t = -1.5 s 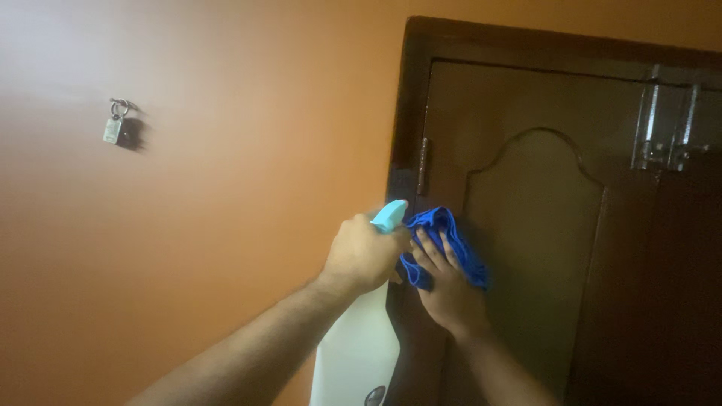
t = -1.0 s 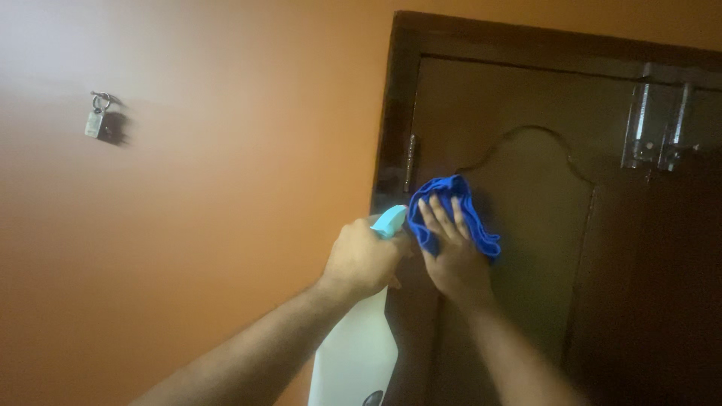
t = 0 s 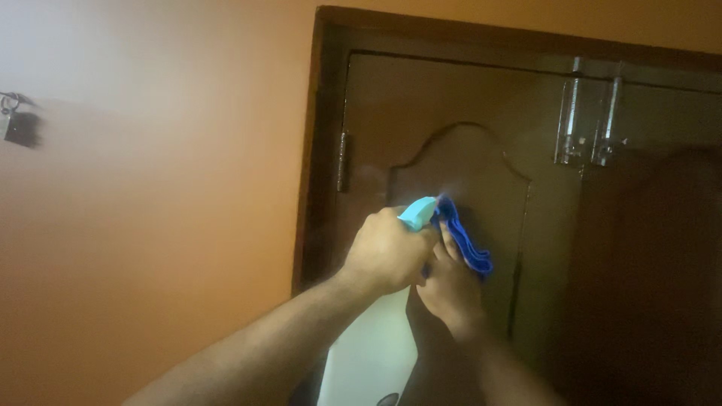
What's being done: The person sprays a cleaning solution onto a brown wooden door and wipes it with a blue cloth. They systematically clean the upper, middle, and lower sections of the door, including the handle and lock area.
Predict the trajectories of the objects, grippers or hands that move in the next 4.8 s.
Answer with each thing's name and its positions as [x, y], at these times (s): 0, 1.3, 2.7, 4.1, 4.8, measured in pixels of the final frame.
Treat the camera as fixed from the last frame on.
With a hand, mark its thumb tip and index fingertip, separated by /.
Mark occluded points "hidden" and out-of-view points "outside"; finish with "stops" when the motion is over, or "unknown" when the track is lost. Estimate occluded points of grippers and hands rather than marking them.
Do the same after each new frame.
white spray bottle with light blue nozzle: [377, 332] [380, 325] [380, 311] [380, 326] [376, 342]
blue cloth: [459, 238] [490, 181] [512, 166] [499, 212] [525, 217]
left hand: [430, 235]/[423, 242] [432, 235]/[427, 237] [422, 211]/[420, 225] [421, 233]/[418, 235] [413, 241]/[412, 247]
right hand: [413, 264]/[423, 227] [452, 188]/[460, 153] [462, 169]/[477, 134] [465, 226]/[473, 193] [480, 223]/[496, 189]

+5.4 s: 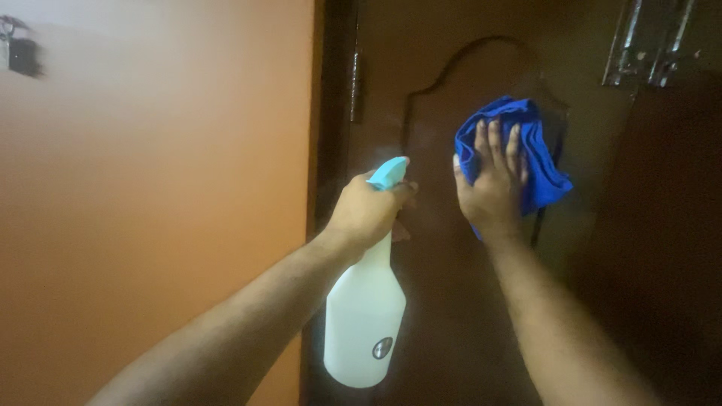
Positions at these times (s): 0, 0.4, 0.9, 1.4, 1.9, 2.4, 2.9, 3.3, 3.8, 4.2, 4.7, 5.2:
white spray bottle with light blue nozzle: [369, 288] [367, 293] [365, 299] [366, 301] [366, 296] [368, 297] [367, 301] [365, 302] [369, 304] [369, 305] [369, 311] [369, 324]
blue cloth: [510, 153] [475, 157] [439, 183] [431, 216] [450, 182] [501, 182] [517, 216] [523, 220] [509, 211] [488, 209] [449, 216] [445, 239]
left hand: [412, 185]/[405, 175] [410, 193]/[409, 193] [412, 203]/[409, 205] [426, 214]/[434, 195] [417, 206]/[425, 221] [416, 207]/[420, 207] [411, 210]/[413, 215] [406, 212]/[404, 217] [404, 217]/[411, 218] [406, 223]/[412, 223] [406, 226]/[408, 226] [424, 242]/[424, 239]
right hand: [457, 159]/[482, 122] [425, 170]/[444, 131] [399, 218]/[393, 190] [393, 254]/[401, 215] [412, 213]/[413, 172] [460, 186]/[480, 150] [474, 221]/[493, 191] [477, 222]/[499, 191] [460, 212]/[484, 180] [440, 212]/[463, 182] [414, 234]/[413, 204] [399, 272]/[397, 245]

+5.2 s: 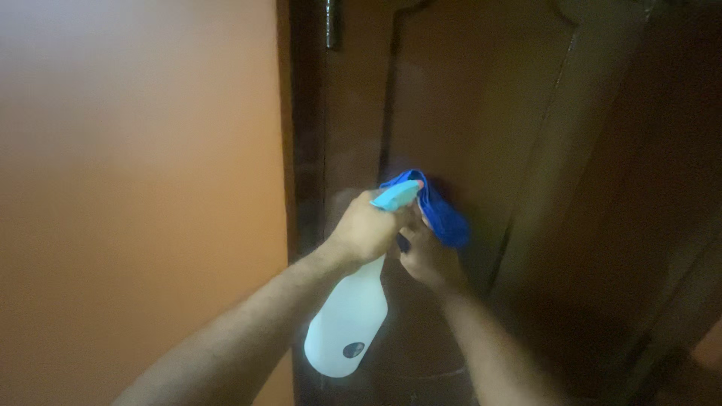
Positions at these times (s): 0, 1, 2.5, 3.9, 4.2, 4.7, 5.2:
white spray bottle with light blue nozzle: [359, 292] [360, 299] [352, 304] [347, 305] [344, 310] stops
blue cloth: [433, 208] [478, 198] [470, 209] [460, 227] [479, 228] [471, 227] [452, 231]
left hand: [412, 216]/[413, 211] [407, 221]/[408, 217] [385, 226]/[389, 216] [380, 231]/[387, 234] [380, 238]/[387, 242] [383, 239]/[387, 235] [380, 242]/[383, 238]
right hand: [388, 239]/[386, 213] [444, 204]/[463, 174] [423, 211]/[450, 181] [433, 240]/[448, 211] [450, 228]/[471, 205] [435, 227]/[460, 202] [414, 235]/[441, 208]

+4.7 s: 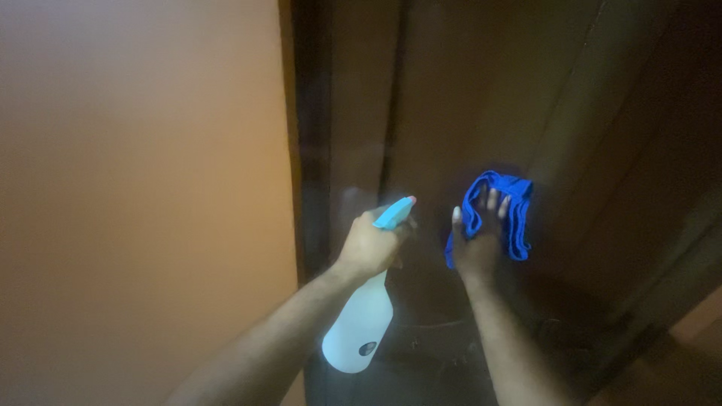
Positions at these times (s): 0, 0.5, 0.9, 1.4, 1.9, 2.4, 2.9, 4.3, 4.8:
blue cloth: [494, 214] [473, 217] [476, 211] [467, 201] [442, 194] [440, 219] [438, 239] [435, 174] [430, 203]
left hand: [408, 226]/[410, 221] [405, 229]/[406, 224] [405, 224]/[405, 218] [399, 223]/[399, 214] [401, 223]/[400, 213] [405, 221]/[398, 202] [398, 219]/[400, 213] [398, 223]/[395, 218] [398, 224]/[396, 220]
right hand: [456, 213]/[484, 188] [433, 219]/[463, 193] [437, 217]/[462, 190] [430, 213]/[446, 183] [400, 219]/[407, 184] [404, 242]/[401, 214] [407, 266]/[401, 236] [383, 208]/[403, 161] [396, 223]/[391, 197]

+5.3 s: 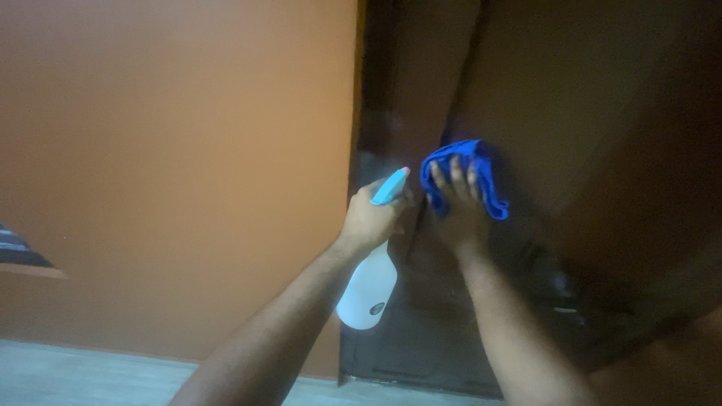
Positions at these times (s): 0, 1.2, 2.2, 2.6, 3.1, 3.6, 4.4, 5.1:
white spray bottle with light blue nozzle: [375, 262] [382, 271] [379, 287] [384, 281] [380, 282] [379, 285] [377, 298] [375, 289]
blue cloth: [464, 176] [457, 169] [444, 219] [448, 204] [493, 183] [487, 206] [487, 214] [455, 202]
left hand: [406, 195]/[405, 183] [416, 204]/[411, 194] [428, 214]/[429, 215] [423, 214]/[421, 208] [420, 217]/[418, 209] [414, 220]/[414, 216] [416, 226]/[399, 217] [406, 220]/[402, 205]
right hand: [431, 195]/[433, 164] [412, 185]/[428, 150] [409, 251]/[409, 231] [416, 230]/[416, 205] [453, 183]/[486, 155] [455, 206]/[481, 182] [452, 213]/[475, 189] [417, 207]/[435, 179]

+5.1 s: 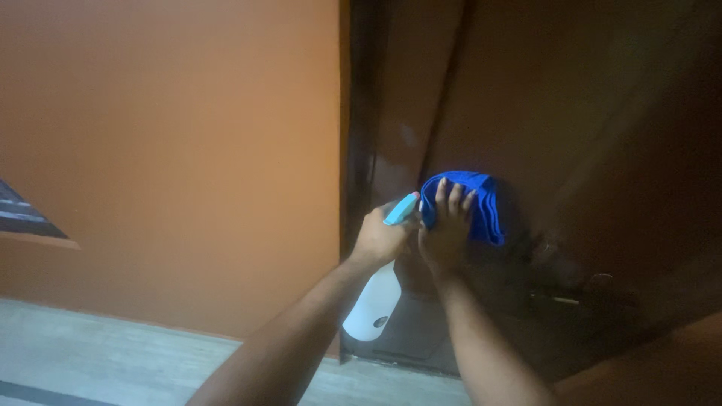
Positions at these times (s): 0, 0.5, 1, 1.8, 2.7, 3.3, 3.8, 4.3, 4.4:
white spray bottle with light blue nozzle: [380, 280] [376, 284] [371, 308] [372, 307] [370, 312] [367, 329] [364, 327] stops
blue cloth: [461, 204] [441, 222] [430, 247] [452, 239] [469, 262] [471, 287] [472, 282] [451, 281] [445, 281]
left hand: [414, 218]/[412, 204] [408, 221]/[401, 208] [417, 257]/[437, 237] [420, 252]/[415, 245] [410, 254]/[414, 249] [392, 283]/[385, 276] [395, 285]/[387, 280] [408, 269]/[401, 265] [406, 270]/[398, 269]
right hand: [425, 206]/[445, 181] [410, 237]/[413, 209] [398, 280]/[404, 259] [423, 249]/[429, 227] [446, 263]/[476, 249] [456, 289]/[473, 276] [455, 279]/[469, 272] [423, 283]/[431, 268] [418, 284]/[418, 268]

